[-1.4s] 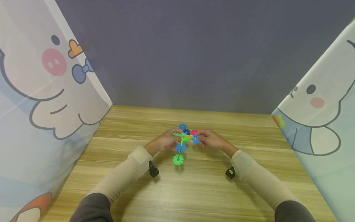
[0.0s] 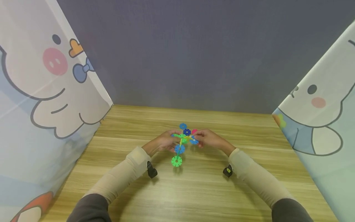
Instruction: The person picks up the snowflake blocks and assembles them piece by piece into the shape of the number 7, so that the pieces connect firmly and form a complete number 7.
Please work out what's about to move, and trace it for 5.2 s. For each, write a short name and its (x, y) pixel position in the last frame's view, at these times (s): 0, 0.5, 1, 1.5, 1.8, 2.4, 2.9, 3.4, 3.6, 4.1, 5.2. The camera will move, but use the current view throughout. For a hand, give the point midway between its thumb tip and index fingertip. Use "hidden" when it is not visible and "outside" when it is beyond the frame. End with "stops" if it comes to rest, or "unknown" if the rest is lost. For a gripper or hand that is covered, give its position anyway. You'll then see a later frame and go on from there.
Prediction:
multicolored snowflake block assembly: (180, 147) (180, 146) (179, 148) (179, 148) (177, 149) (175, 150) stops
left hand: (182, 139) (181, 137) (190, 139) (192, 141) (191, 141) (188, 142) stops

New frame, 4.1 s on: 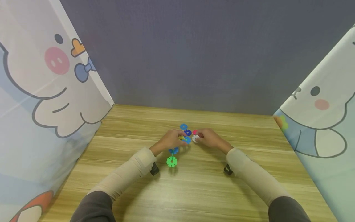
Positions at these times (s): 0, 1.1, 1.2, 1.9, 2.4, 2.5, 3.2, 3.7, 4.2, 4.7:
right hand: (198, 141) (194, 143) (194, 143) (194, 143) (194, 142) (194, 142) (194, 143) (193, 141) (196, 133) (196, 134)

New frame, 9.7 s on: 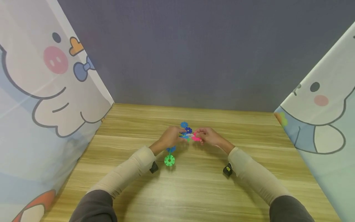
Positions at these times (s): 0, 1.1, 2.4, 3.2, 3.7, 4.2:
multicolored snowflake block assembly: (171, 148) (171, 147) (168, 152) (164, 153) stops
pink snowflake block: (197, 138) (193, 134) (189, 135) (183, 135) (180, 136) (179, 136)
left hand: (187, 137) (184, 136) (191, 138) (184, 138) (180, 139) (180, 139)
right hand: (195, 136) (194, 134) (189, 137) (188, 135) (184, 139) (186, 139)

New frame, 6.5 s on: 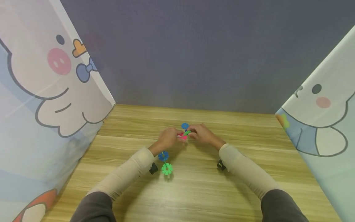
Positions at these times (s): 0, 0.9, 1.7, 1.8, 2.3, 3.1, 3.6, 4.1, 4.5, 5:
multicolored snowflake block assembly: (163, 154) (162, 154) (161, 154) (161, 154) (160, 154) (160, 153) (160, 154) (161, 154) (159, 154) (154, 138)

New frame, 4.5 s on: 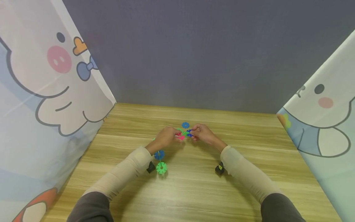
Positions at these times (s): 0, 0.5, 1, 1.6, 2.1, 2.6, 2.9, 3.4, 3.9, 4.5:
multicolored snowflake block assembly: (159, 153) (154, 137) (153, 135) (152, 134) (150, 135) (147, 137) stops
dark blue snowflake block: (190, 133) (189, 136) (188, 135) (186, 134) (184, 135) (182, 137) stops
right hand: (191, 134) (191, 137) (189, 136) (187, 136) (184, 136) (190, 129) (189, 126) (187, 124) (187, 125) (189, 129)

